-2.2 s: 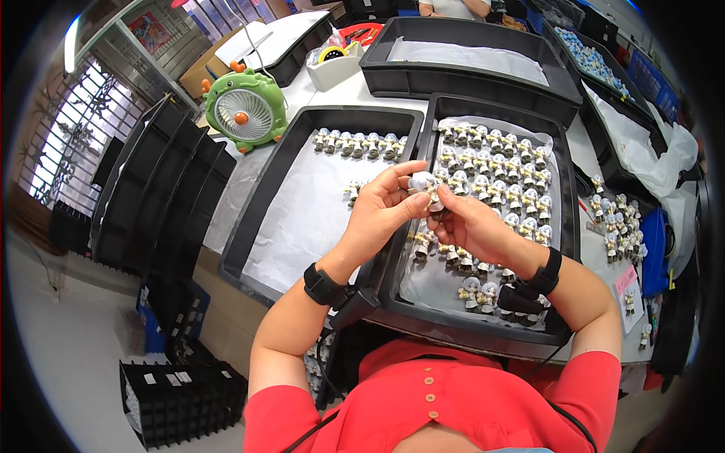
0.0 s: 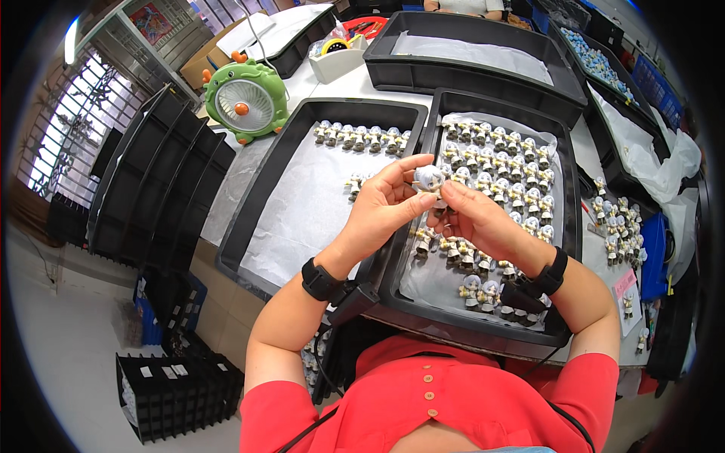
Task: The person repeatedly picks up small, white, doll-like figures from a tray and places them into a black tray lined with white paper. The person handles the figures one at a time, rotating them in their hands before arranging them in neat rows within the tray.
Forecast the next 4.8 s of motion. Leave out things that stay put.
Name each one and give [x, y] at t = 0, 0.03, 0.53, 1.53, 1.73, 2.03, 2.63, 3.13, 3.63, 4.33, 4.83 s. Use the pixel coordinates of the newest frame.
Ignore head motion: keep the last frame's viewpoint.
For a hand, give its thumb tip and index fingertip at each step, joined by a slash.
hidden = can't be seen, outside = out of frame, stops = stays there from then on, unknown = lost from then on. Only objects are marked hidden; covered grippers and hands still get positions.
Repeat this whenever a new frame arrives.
left hand: [434, 198]/[431, 157] [434, 198]/[430, 157] [432, 196]/[432, 158] [425, 183]/[430, 159] [424, 183]/[429, 159] [430, 195]/[430, 160] [412, 173]/[426, 157] [408, 171]/[420, 157] [416, 173]/[422, 156] [432, 194]/[434, 153] [420, 182]/[430, 159]
right hand: [448, 182]/[428, 199] [448, 182]/[428, 199] [447, 183]/[428, 202] [445, 183]/[428, 204] [446, 183]/[429, 202] [448, 182]/[426, 199] [452, 176]/[423, 196] [453, 181]/[426, 198] [449, 188]/[435, 186] [431, 221]/[448, 193] [433, 223]/[444, 188]

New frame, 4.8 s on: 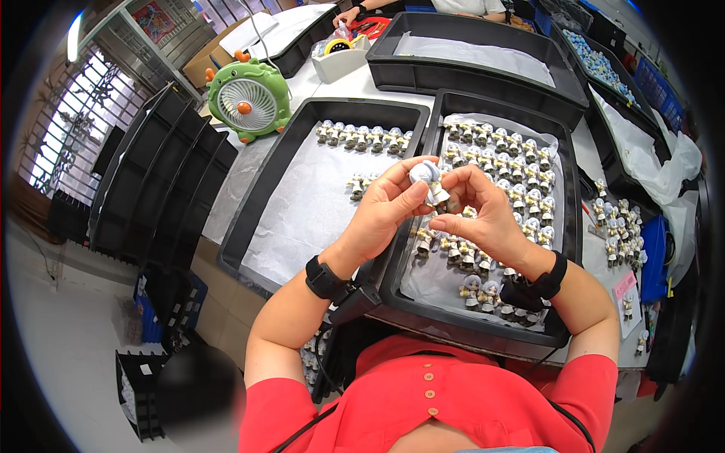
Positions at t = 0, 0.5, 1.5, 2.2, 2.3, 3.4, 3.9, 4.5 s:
white doll figurine: [432, 183] [430, 183] [428, 183] [427, 179] [426, 180] [323, 147] [338, 181] [340, 180]
left hand: [421, 181]/[431, 159] [419, 181]/[430, 156] [426, 182]/[430, 158] [426, 182]/[429, 154] [425, 182]/[429, 154] [329, 152]/[323, 139] [345, 179]/[339, 166] [343, 177]/[339, 163]
right hand: [434, 223]/[445, 188] [433, 223]/[444, 187] [435, 219]/[443, 184] [438, 211]/[440, 181] [438, 210]/[440, 181] [449, 191]/[439, 177] [453, 185]/[446, 176] [442, 199]/[440, 189]

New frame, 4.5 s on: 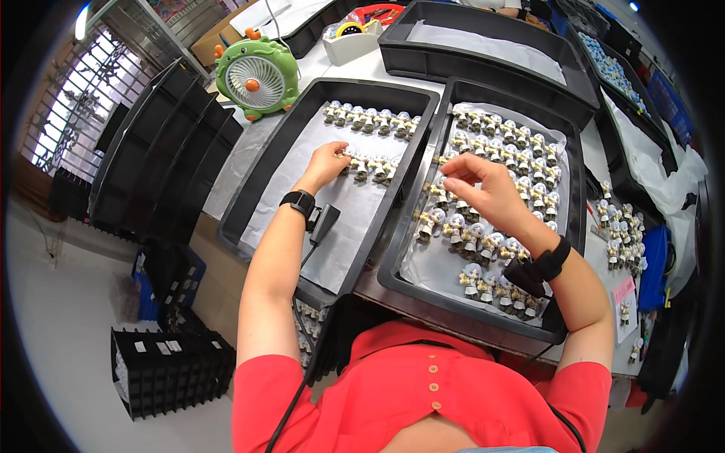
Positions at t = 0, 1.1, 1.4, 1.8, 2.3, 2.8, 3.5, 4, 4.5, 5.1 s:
white doll figurine: [429, 223] [444, 186] [447, 178] [449, 178] [446, 179] [442, 176] stops
left hand: [348, 158]/[344, 144] [436, 166]/[444, 153] [435, 163]/[452, 152] [440, 164]/[448, 149] [449, 173]/[452, 150] [441, 164]/[446, 146] [442, 170]/[445, 147] [442, 170]/[445, 146] [446, 177]/[446, 141] [445, 174]/[446, 140]
right hand: [448, 184]/[446, 174] [454, 189]/[450, 164] [459, 180]/[454, 152] [456, 178]/[454, 152] [458, 182]/[453, 152] [455, 183]/[444, 148] [440, 212]/[439, 146] [442, 213]/[438, 147] [442, 210]/[448, 136] [442, 208]/[444, 141]

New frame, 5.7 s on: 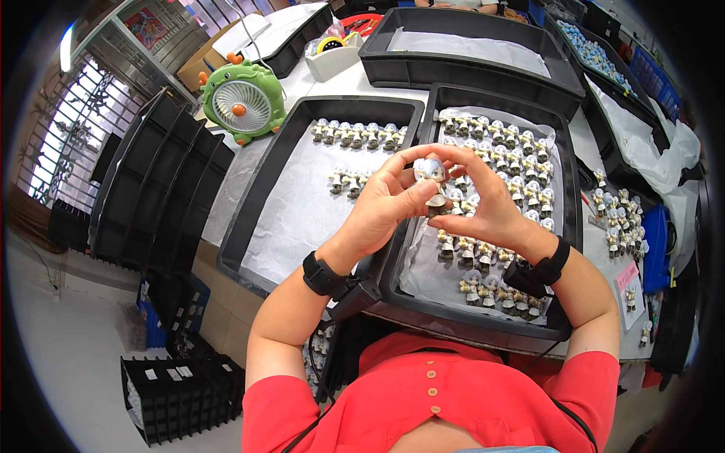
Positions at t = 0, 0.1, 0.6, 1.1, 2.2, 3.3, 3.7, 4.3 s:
white doll figurine: [432, 183] [433, 184] [432, 182] [438, 181] [423, 196] [433, 184] stops
left hand: [431, 182]/[433, 149] [428, 178]/[433, 146] [421, 174]/[431, 144] [421, 170]/[433, 147] [449, 205]/[435, 159] [439, 188]/[443, 150] [439, 192]/[443, 149] [440, 196]/[438, 142]
right hand: [435, 219]/[434, 147] [435, 218]/[437, 144] [432, 220]/[437, 139] [435, 215]/[443, 134] [429, 230]/[420, 164] [434, 215]/[438, 145] [434, 215]/[441, 143] [436, 208]/[448, 139]

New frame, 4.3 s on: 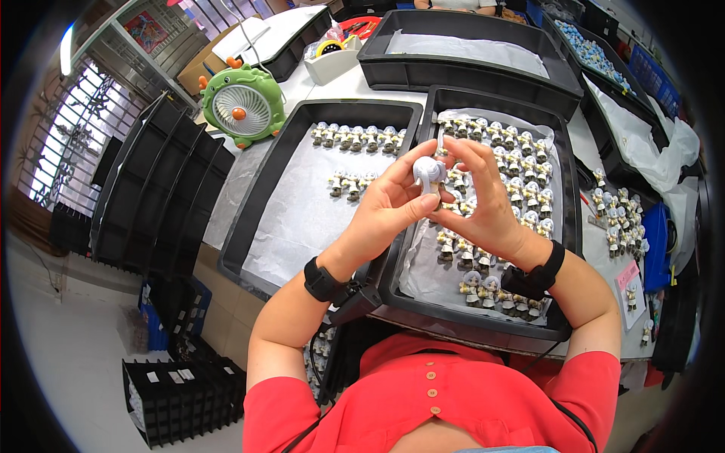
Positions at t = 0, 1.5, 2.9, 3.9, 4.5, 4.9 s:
white doll figurine: [429, 181] [419, 180] [311, 172] [313, 148] [308, 153] [318, 176]
left hand: [438, 198]/[436, 145] [406, 161]/[422, 146] [316, 168]/[309, 160] [312, 154]/[306, 130] [316, 159]/[297, 139] [326, 175]/[316, 167]
right hand: [435, 210]/[445, 141] [434, 213]/[434, 163] [444, 189]/[442, 175] [447, 180]/[446, 172] stops

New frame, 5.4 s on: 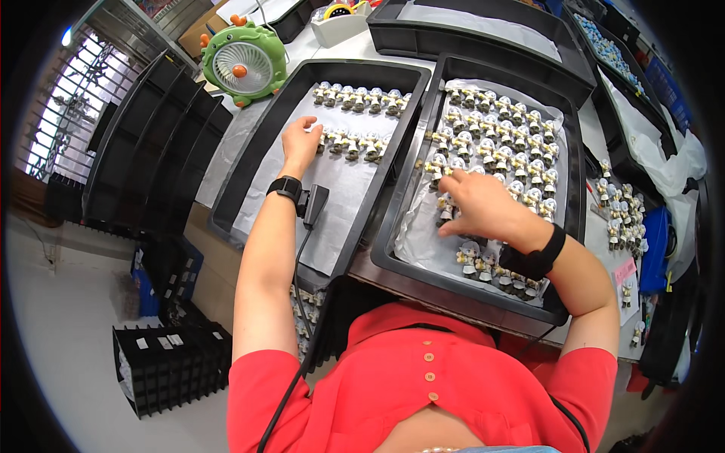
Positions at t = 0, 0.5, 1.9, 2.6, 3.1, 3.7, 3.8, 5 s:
white doll figurine: [447, 206] [443, 147] [441, 143] [435, 149] [438, 161] [436, 157] [435, 156] [433, 150]
left hand: [320, 126]/[313, 120] [356, 93]/[357, 84] [440, 144]/[435, 114] [425, 149]/[431, 127] [432, 143]/[449, 134] [418, 145]/[453, 138] [418, 144]/[453, 137] [416, 146]/[442, 126]
right hand: [446, 230]/[449, 190] [452, 175]/[440, 101] [440, 173]/[453, 89] [433, 183]/[452, 99] [433, 186]/[443, 114] [427, 200]/[447, 105] [428, 199]/[447, 105] [431, 189]/[439, 116]

